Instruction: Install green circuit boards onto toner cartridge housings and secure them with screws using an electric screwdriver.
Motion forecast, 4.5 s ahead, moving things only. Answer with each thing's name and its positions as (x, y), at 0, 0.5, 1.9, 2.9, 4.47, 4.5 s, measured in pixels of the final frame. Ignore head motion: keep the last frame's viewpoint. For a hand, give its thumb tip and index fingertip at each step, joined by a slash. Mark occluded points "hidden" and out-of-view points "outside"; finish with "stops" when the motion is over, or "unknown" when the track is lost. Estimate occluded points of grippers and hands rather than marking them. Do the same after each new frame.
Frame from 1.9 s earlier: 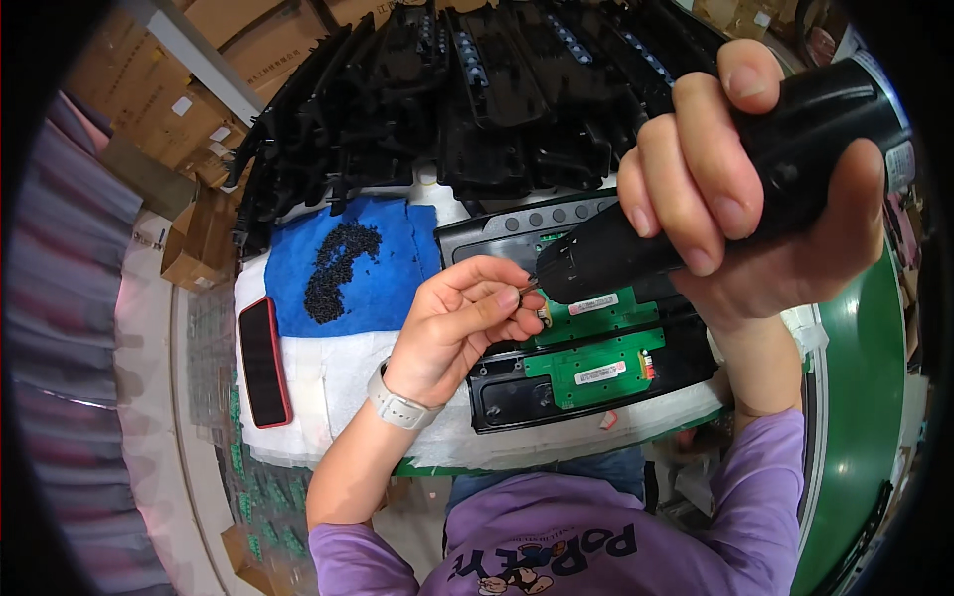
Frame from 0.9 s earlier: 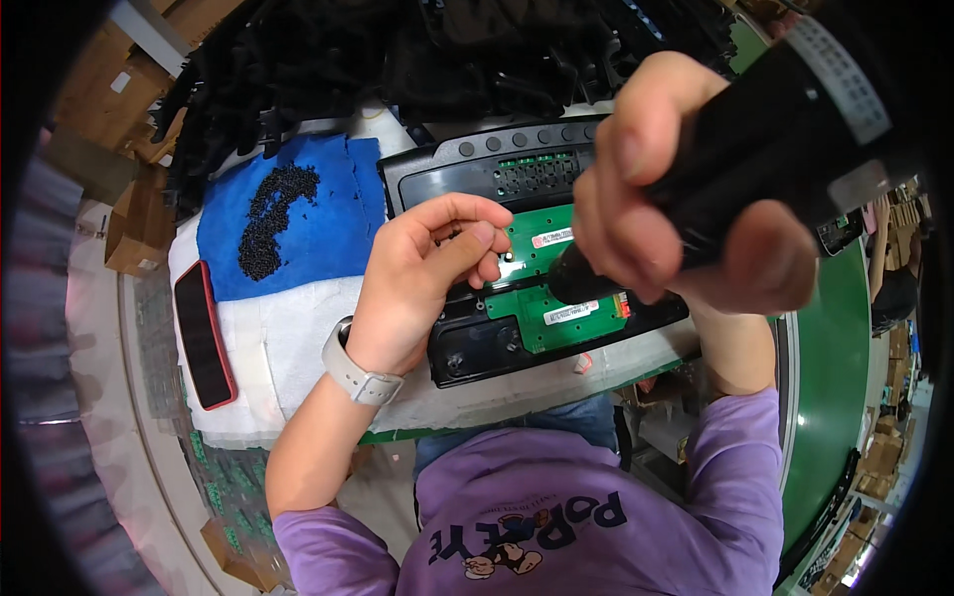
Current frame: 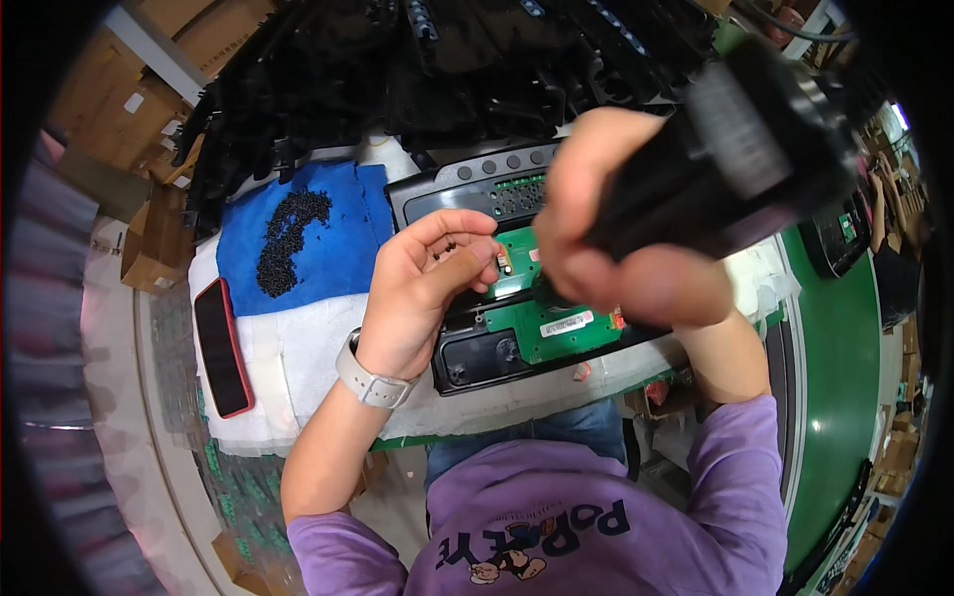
black electric screwdriver: (701, 179) (739, 192) (745, 162) (720, 160) (730, 183) (734, 181)
handful of small black screws: (446, 250) (465, 258) (472, 269) hidden hidden hidden
left hand: (485, 243)/(490, 224) (514, 261)/(518, 236) (522, 281)/(527, 267) (512, 256)/(520, 257) (502, 242)/(515, 228) (493, 230)/(509, 219)
right hand: (585, 273)/(574, 213) (890, 213)/(803, 112) (756, 156)/(666, 126) (638, 225)/(618, 191) (765, 142)/(667, 126) (748, 161)/(644, 141)

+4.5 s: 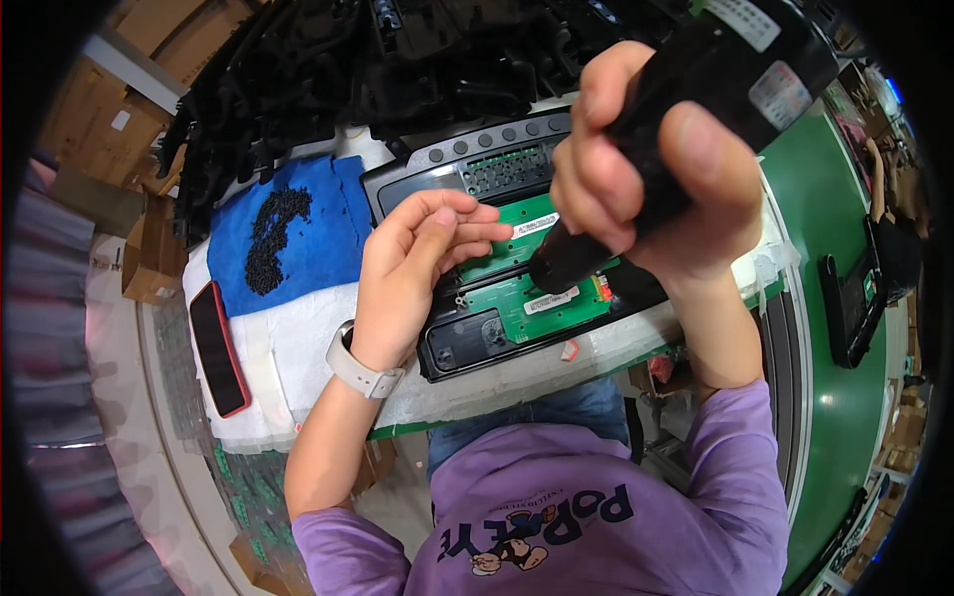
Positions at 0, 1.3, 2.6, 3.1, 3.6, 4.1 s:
black electric screwdriver: (686, 127) (691, 170) (654, 248) (674, 192) (704, 178) (696, 191)
left hand: (458, 212)/(476, 200) (485, 241)/(476, 245) (432, 210)/(458, 209) (448, 214)/(464, 218) (488, 254)/(488, 252) (495, 265)/(502, 270)
right hand: (693, 99)/(584, 99) (859, 145)/(773, 67) (501, 424)/(523, 310) (790, 194)/(648, 136) (861, 158)/(793, 92) (857, 173)/(781, 102)

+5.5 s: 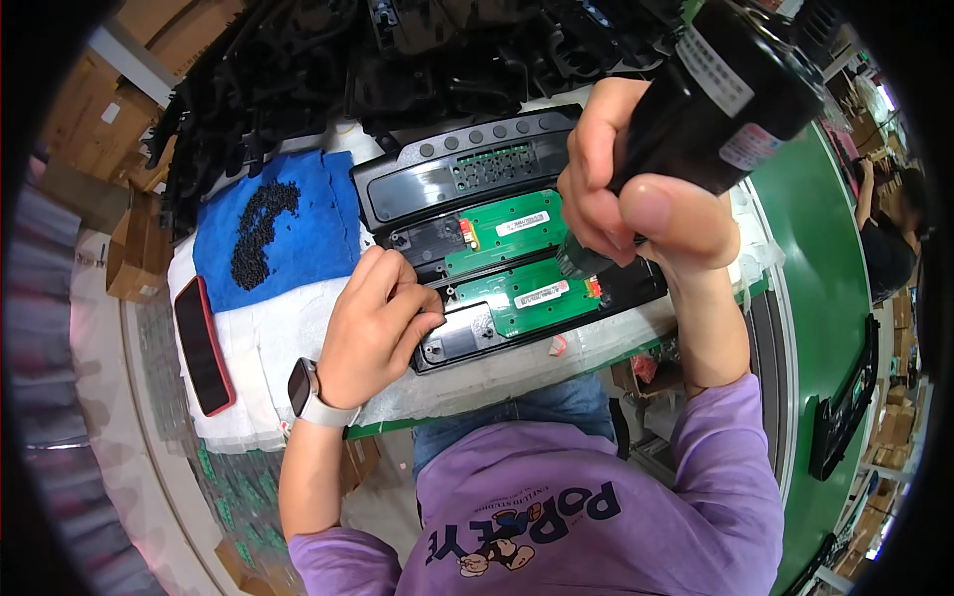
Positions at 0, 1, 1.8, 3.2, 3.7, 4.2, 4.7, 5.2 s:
black electric screwdriver: (686, 127) (715, 204) (729, 202) (754, 222) (737, 226) (692, 184) (511, 141) (427, 143)
left hand: (435, 319)/(428, 308) (481, 286)/(482, 263) (270, 248)/(253, 239) (409, 212)/(428, 233) (470, 245)/(487, 249) (435, 238)/(451, 222) (381, 246)/(385, 212) (363, 228)/(387, 213)
right hand: (619, 197)/(597, 169) (853, 205)/(780, 122) (690, 288)/(616, 196) (882, 264)/(819, 165) (868, 270)/(811, 162) (817, 138)/(700, 77) (403, 220)/(394, 179) (326, 269)/(353, 227)

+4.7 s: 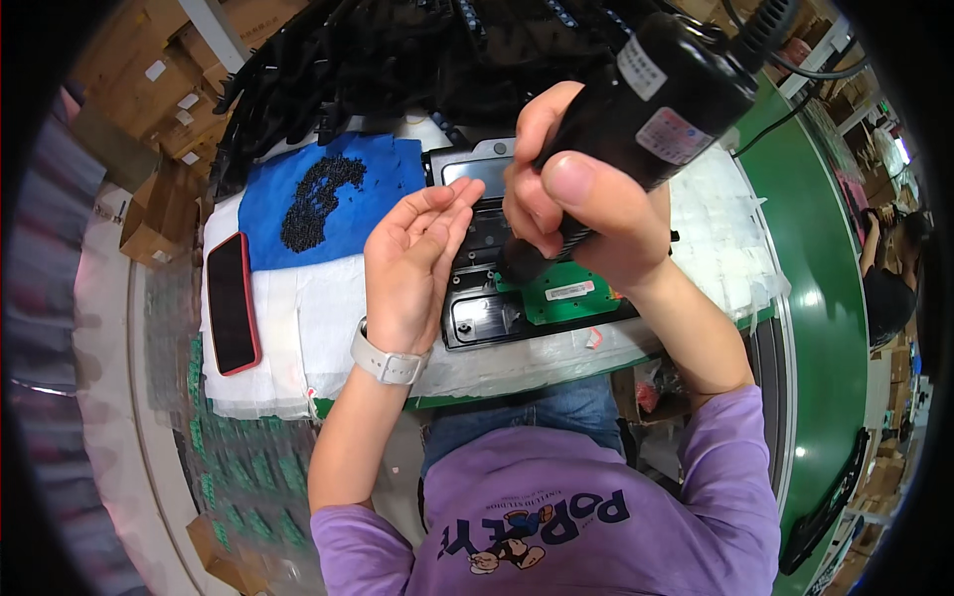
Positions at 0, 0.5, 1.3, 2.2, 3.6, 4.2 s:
black electric screwdriver: (626, 134) (567, 123) (709, 167) (767, 228) (743, 224) (762, 195)
left hand: (449, 225)/(457, 195) (433, 206)/(456, 198) (494, 234)/(499, 243) (455, 217)/(474, 213) (531, 271)/(527, 276) (575, 335)/(549, 259)
right hand: (551, 168)/(521, 148) (472, 195)/(477, 179) (821, 160)/(756, 92) (782, 256)/(720, 205) (868, 257)/(800, 162) (820, 172)/(747, 137)

